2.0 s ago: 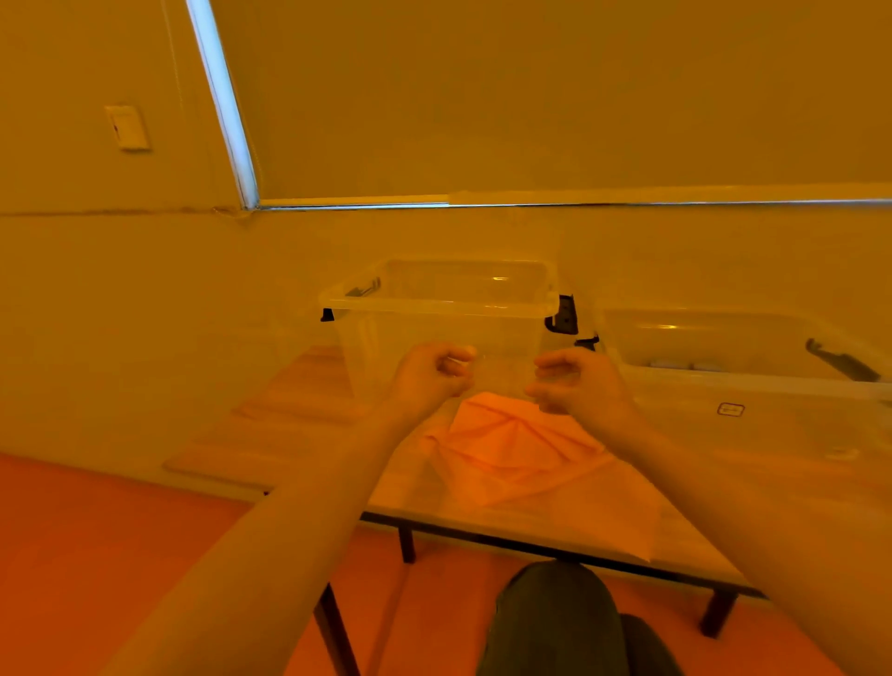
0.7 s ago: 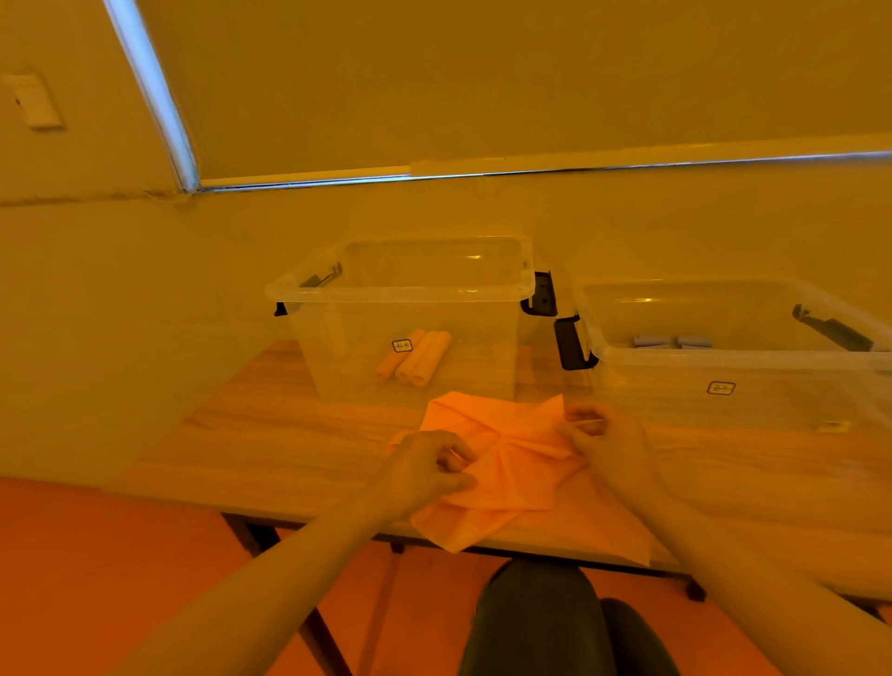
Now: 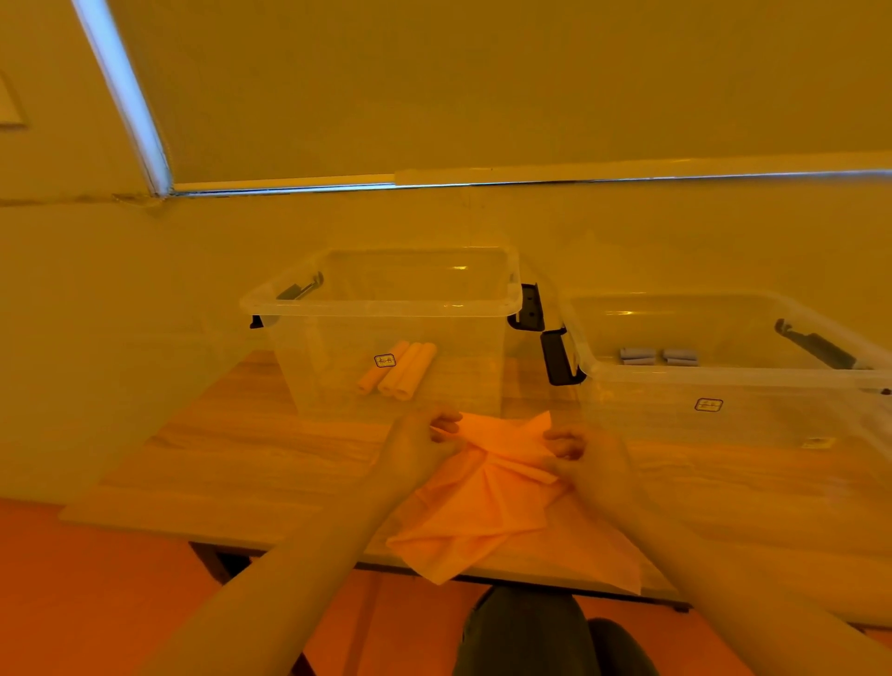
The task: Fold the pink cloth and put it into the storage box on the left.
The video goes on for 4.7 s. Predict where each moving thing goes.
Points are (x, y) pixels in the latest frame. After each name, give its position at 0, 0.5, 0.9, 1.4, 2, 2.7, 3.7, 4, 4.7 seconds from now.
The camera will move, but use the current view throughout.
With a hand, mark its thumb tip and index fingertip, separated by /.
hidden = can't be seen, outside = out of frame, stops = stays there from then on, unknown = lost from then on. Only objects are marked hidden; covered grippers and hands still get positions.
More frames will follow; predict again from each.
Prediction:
long pink cloth sheet: (495, 491) (495, 481) (499, 482) (489, 469) (470, 368) (484, 449) (499, 439) (500, 442) (480, 388)
left hand: (464, 439)/(459, 413) (457, 435)/(457, 393) (467, 411)/(469, 404) (460, 387)/(459, 381) (419, 221)/(426, 201) (413, 394)/(387, 348) (484, 421)/(443, 366) (460, 410)/(437, 379) (340, 244)/(349, 235)
right hand: (536, 455)/(542, 431) (536, 401)/(535, 386) (533, 383)/(531, 361) (541, 350)/(537, 343) (517, 180)/(515, 170) (484, 280)/(474, 268) (503, 266)/(495, 253) (510, 272)/(501, 260) (514, 253)/(507, 245)

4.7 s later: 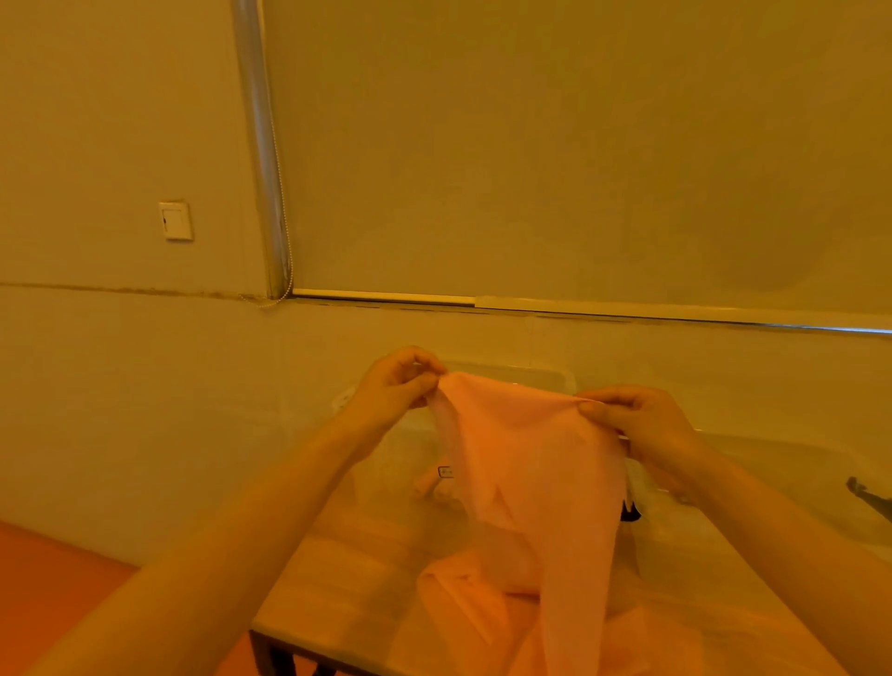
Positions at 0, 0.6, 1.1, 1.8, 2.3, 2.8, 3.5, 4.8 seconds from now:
long pink cloth sheet: (537, 516) (522, 461) (477, 417) (474, 518) (474, 518) (477, 522) (481, 521) (490, 485)
left hand: (433, 380)/(443, 376) (459, 316)/(449, 299) (456, 237)/(458, 240) (444, 353)/(446, 352) (410, 458)/(399, 442) (442, 505)/(416, 474) (424, 495)/(399, 468) (450, 345)/(439, 324)
right hand: (579, 403)/(573, 396) (561, 355)/(565, 338) (522, 316)/(526, 302) (529, 384)/(534, 371) (540, 455)/(548, 443) (516, 515)/(535, 490) (534, 505)/(557, 488) (551, 366)/(559, 352)

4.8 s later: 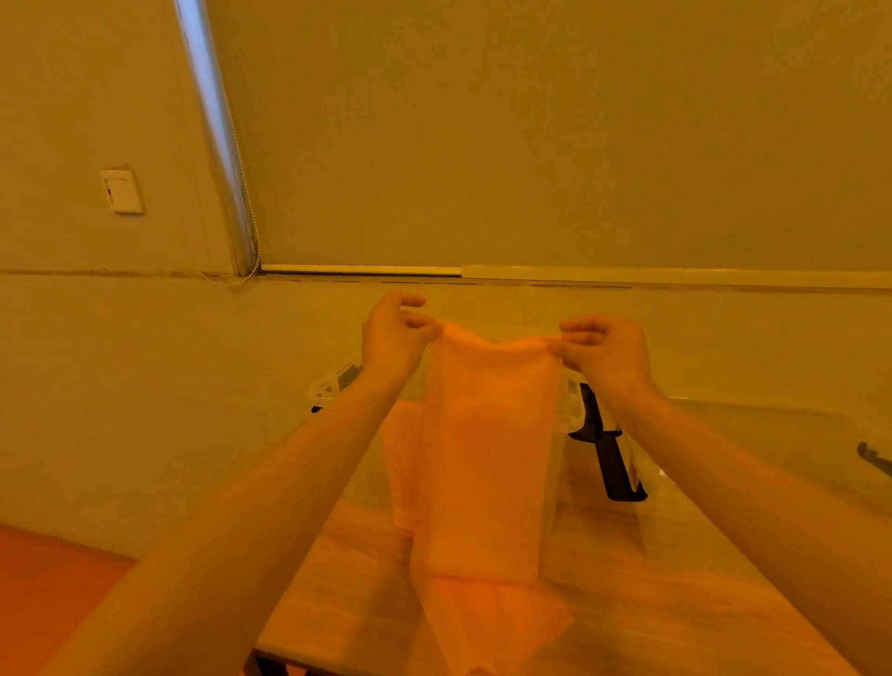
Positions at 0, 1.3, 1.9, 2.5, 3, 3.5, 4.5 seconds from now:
long pink cloth sheet: (485, 467) (474, 505) (486, 500) (507, 453) (496, 491) (493, 491) (502, 507)
left hand: (437, 322)/(423, 298) (446, 539)/(412, 492) (438, 449)/(412, 426) (471, 323)/(449, 289) (468, 461)/(445, 438) (469, 573)/(447, 556) (490, 661)/(490, 642)
right hand: (551, 341)/(560, 325) (539, 527)/(551, 486) (565, 447)/(584, 440) (603, 300)/(624, 279) (566, 444)/(588, 425) (565, 589)/(573, 569) (606, 660)/(605, 623)

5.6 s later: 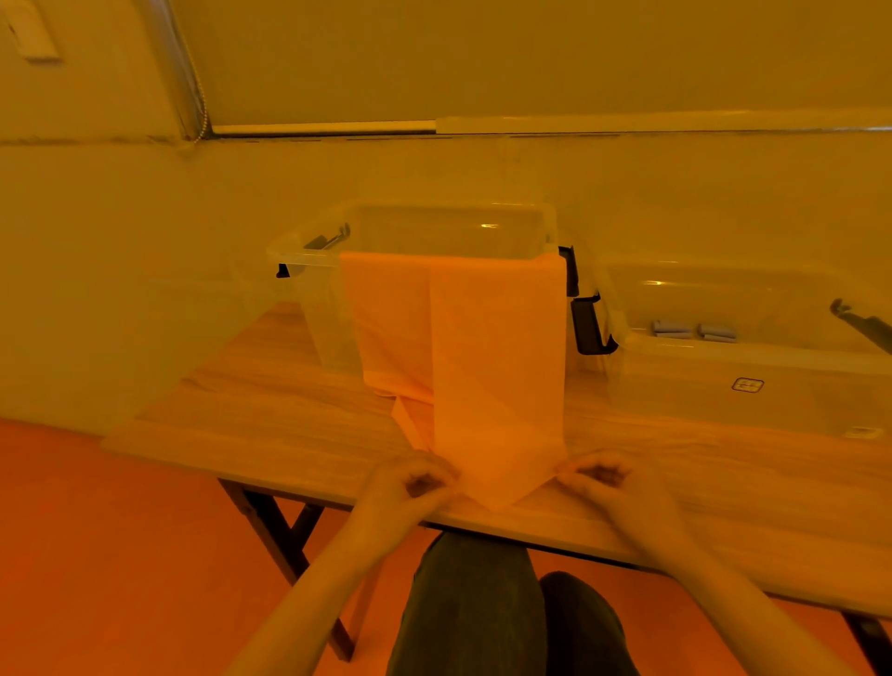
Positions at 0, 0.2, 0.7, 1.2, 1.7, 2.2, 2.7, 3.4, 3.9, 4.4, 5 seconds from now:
left hand: (458, 490)/(463, 485) (455, 480)/(457, 478) (454, 474)/(445, 470) (457, 487)/(460, 466) (452, 463)/(453, 467) (448, 461)/(450, 463) (441, 465)/(445, 463) (449, 470)/(450, 463) (442, 462)/(443, 466) (439, 458)/(416, 457) (435, 460)/(438, 453)
right hand: (559, 476)/(558, 469) (567, 467)/(563, 467) (564, 473)/(570, 462) (559, 477)/(561, 462) (567, 461)/(564, 464) (570, 467)/(569, 460) (566, 470)/(568, 461) (564, 473)/(566, 456) (574, 457)/(569, 459) (566, 458)/(577, 450) (564, 454)/(565, 430)

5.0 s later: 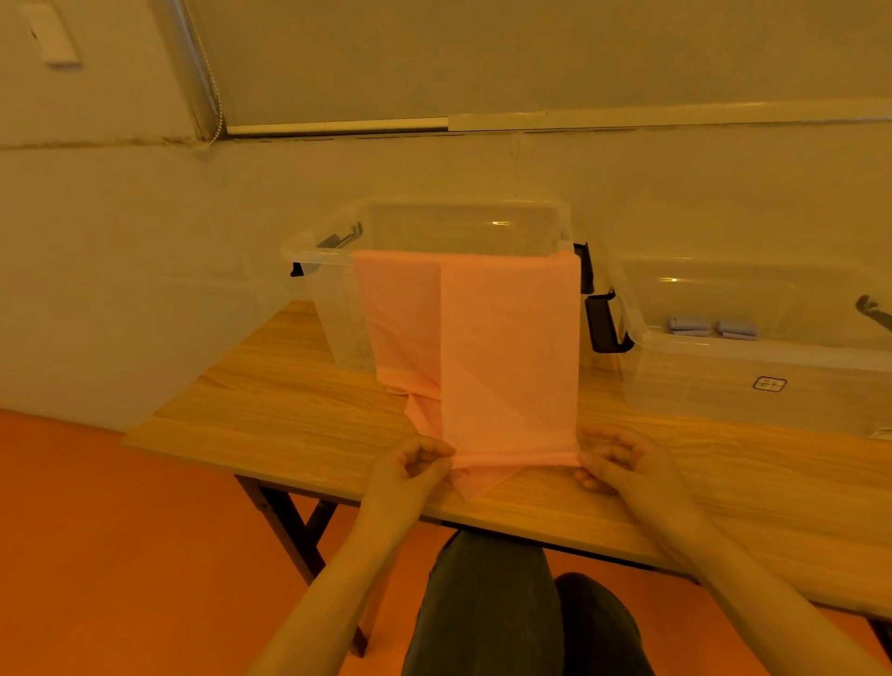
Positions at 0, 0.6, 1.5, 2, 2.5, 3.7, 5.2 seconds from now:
left hand: (449, 459)/(451, 452) (436, 456)/(425, 456) (448, 476)/(451, 461) (448, 478)/(451, 470) (444, 470)/(446, 466) (443, 461)/(438, 455) (463, 447)/(463, 440)
right hand: (579, 454)/(581, 430) (561, 468)/(558, 450) (569, 468)/(564, 456) (568, 468)/(564, 466) (567, 472)/(572, 458) (570, 464)/(578, 458) (571, 452)/(573, 439)

